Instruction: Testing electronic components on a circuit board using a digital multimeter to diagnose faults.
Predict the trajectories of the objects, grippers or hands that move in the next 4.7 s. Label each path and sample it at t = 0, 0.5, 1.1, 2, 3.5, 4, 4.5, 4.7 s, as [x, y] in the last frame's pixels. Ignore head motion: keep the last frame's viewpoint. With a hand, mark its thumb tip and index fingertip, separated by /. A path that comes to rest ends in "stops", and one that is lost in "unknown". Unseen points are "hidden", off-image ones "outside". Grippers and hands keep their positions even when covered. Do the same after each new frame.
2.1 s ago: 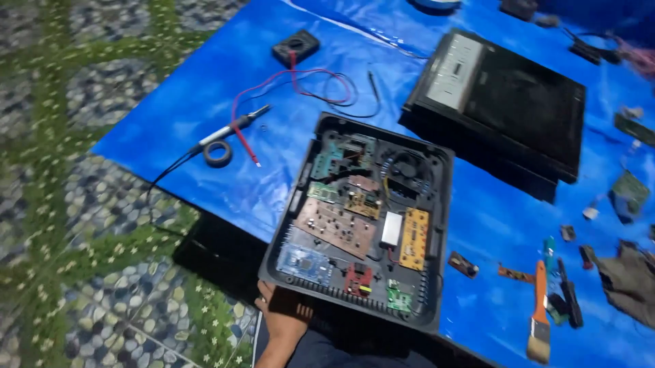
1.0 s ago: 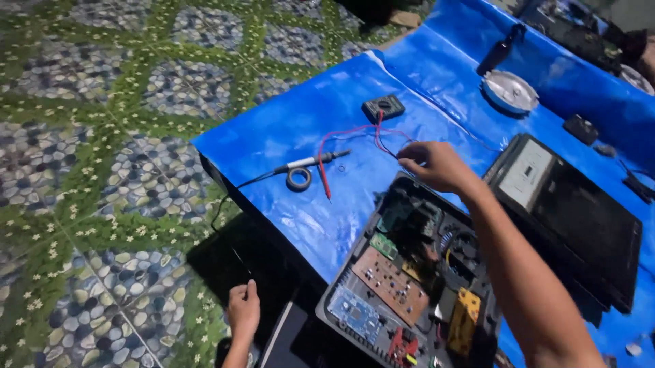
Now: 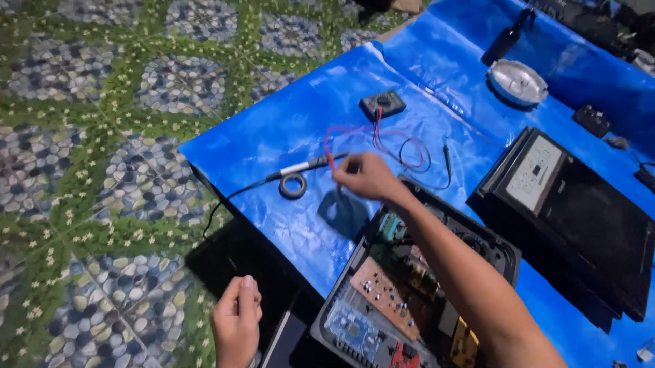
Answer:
red multimeter probe: [335, 172] [309, 272] [290, 303] [271, 291] hidden hidden hidden [275, 305]
black multimeter probe: [447, 158] [447, 158] [447, 158] [397, 162] [314, 275] [314, 269] [315, 276] [315, 285]
black digital multimeter: [382, 105] [382, 105] [382, 105] [382, 105] [375, 119] [373, 119] [373, 121] [380, 121]
left hand: [247, 279]/[253, 305] [299, 232]/[302, 251] [281, 262]/[286, 281] [253, 248]/[273, 259] [281, 281]/[278, 283] [272, 274]/[288, 296] [285, 293]/[267, 281] [265, 260]/[287, 289]
right hand: [336, 177]/[338, 182] [333, 246]/[330, 236] [396, 162]/[401, 157] [450, 83]/[444, 67] [384, 123]/[382, 119] [374, 116]/[385, 115] [376, 126]/[377, 109] [375, 171]/[367, 157]

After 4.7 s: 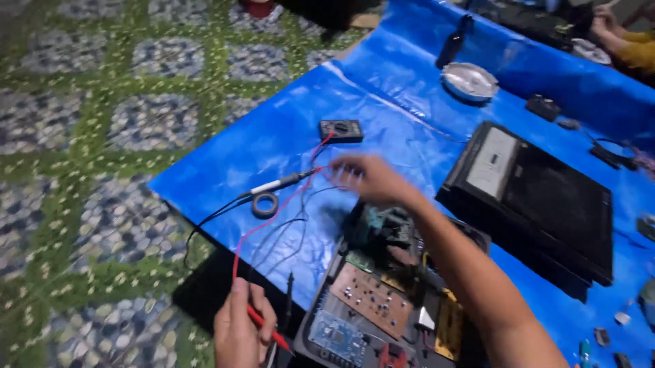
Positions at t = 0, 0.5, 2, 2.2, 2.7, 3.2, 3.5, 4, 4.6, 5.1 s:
red multimeter probe: [266, 327] [330, 327] [376, 256] [380, 251] [348, 222] [354, 210] stops
black multimeter probe: [289, 296] [345, 327] [401, 246] [405, 241] [404, 218] [397, 210] [393, 208] [387, 210] stops
left hand: [239, 280]/[265, 306] [295, 273]/[321, 300] [366, 224]/[375, 248] [370, 224]/[370, 253] [347, 197]/[337, 229] [363, 194]/[355, 202] [363, 194]/[357, 211] [372, 197]/[359, 218] stops
right hand: [339, 179]/[332, 168] [339, 344]/[344, 335] [399, 244]/[388, 244] [402, 238]/[391, 231] [411, 216]/[408, 212] [405, 207]/[402, 203] [402, 206]/[398, 202] [396, 208]/[393, 204] stops

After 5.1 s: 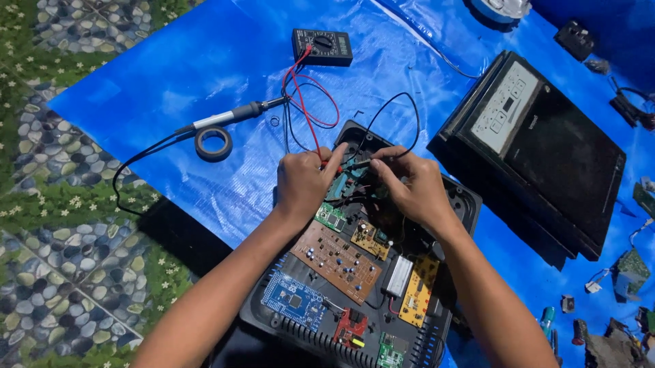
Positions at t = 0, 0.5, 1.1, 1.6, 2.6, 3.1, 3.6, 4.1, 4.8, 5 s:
red multimeter probe: [327, 164] [327, 164] [324, 166] [326, 166] [327, 167] [327, 168] [328, 167] [327, 168] [345, 156] [344, 155]
black multimeter probe: [365, 164] [368, 164] [369, 162] [370, 163] [369, 164] [369, 165] [369, 164] [370, 165] [391, 159] [390, 158]
left hand: [345, 151]/[329, 175] [345, 153]/[329, 174] [339, 151]/[322, 177] [341, 152]/[321, 183] [341, 150]/[323, 179] [341, 150]/[323, 180] [341, 150]/[323, 181] [343, 151]/[327, 178] [364, 141]/[342, 168] [361, 141]/[340, 169]
right hand: [377, 165]/[373, 159] [379, 165]/[376, 159] [378, 163]/[375, 158] [379, 164]/[376, 159] [379, 163]/[376, 159] [380, 163]/[376, 159] [380, 163]/[377, 159] [381, 163]/[377, 159] [401, 152]/[397, 150] [399, 151]/[396, 149]

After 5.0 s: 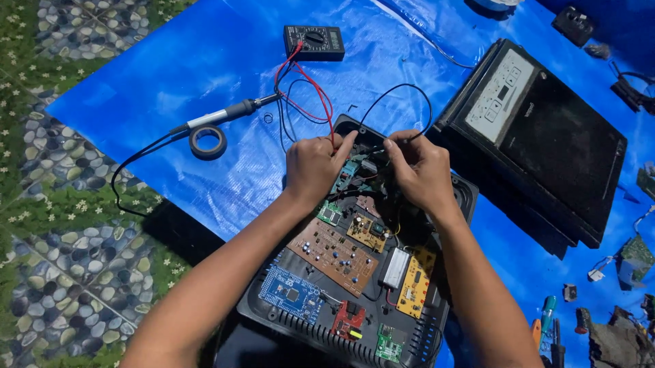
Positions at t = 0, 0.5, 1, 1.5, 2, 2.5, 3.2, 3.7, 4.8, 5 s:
red multimeter probe: [335, 150] [336, 151] [336, 150] [336, 148] [336, 147] [335, 147] [335, 147] [351, 136] [387, 134] [390, 137]
black multimeter probe: [381, 151] [376, 147] [375, 147] [375, 146] [373, 146] [373, 146] [374, 146] [406, 137] [433, 150] [434, 151]
left hand: [351, 135]/[331, 164] [350, 136]/[331, 164] [348, 136]/[328, 166] [350, 137]/[328, 166] [349, 137]/[328, 166] [347, 137]/[329, 166] [349, 137]/[330, 166] [367, 122]/[346, 145] [403, 114]/[388, 136] [407, 117]/[388, 136]
right hand: [389, 144]/[386, 142] [380, 142]/[378, 141] [379, 141]/[377, 140] [378, 142]/[376, 140] [379, 139]/[377, 140] [378, 140]/[376, 140] [378, 140]/[377, 140] [415, 133]/[413, 130] [435, 148]/[431, 145] [437, 149]/[433, 146]

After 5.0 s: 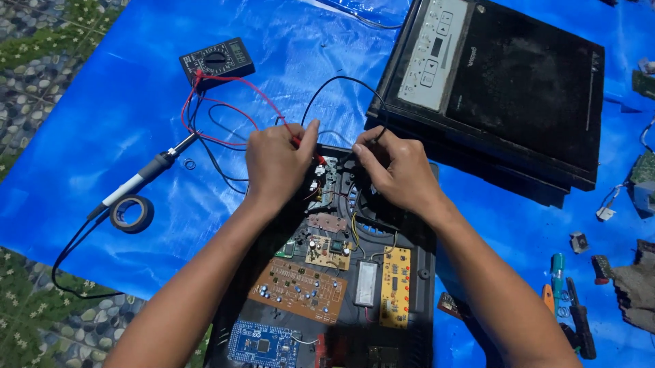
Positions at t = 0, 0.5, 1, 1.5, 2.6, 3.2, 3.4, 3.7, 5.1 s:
red multimeter probe: [307, 149] [314, 133] [310, 138] [307, 137] stops
left hand: [317, 123]/[307, 148] [332, 116]/[317, 141] [325, 119]/[310, 146] [322, 119]/[309, 148] [321, 119]/[309, 147] [321, 118]/[310, 145] [322, 120]/[310, 146] [321, 120]/[310, 145] [316, 117]/[304, 146]
right hand: [360, 148]/[356, 146] [359, 156]/[355, 154] [355, 159]/[353, 158] [358, 159]/[354, 160] [357, 159]/[354, 159] stops

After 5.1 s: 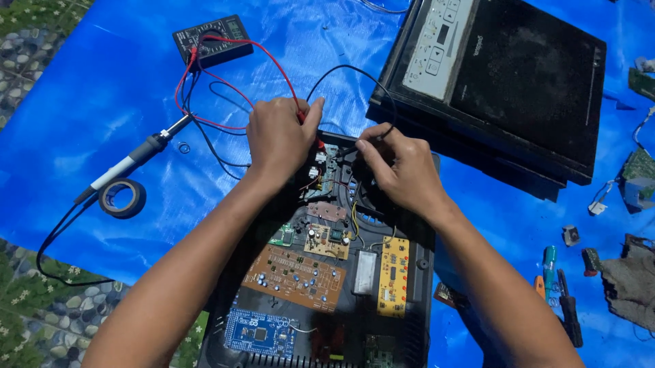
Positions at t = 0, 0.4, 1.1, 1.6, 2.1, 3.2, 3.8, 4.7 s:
red multimeter probe: [307, 126] [303, 133] [266, 201] [255, 217] [266, 215] [276, 227] stops
black multimeter probe: [359, 148] [391, 150] [378, 195] [334, 210] [339, 213] [333, 231] stops
left hand: [320, 102]/[306, 132] [312, 101]/[304, 140] [268, 170]/[269, 202] [259, 189]/[263, 214] [271, 188]/[274, 214] [281, 199]/[282, 229] stops
right hand: [363, 145]/[361, 142] [400, 146]/[395, 144] [386, 191]/[381, 188] [345, 205]/[342, 203] [354, 208]/[352, 206] [339, 223]/[340, 221] stops

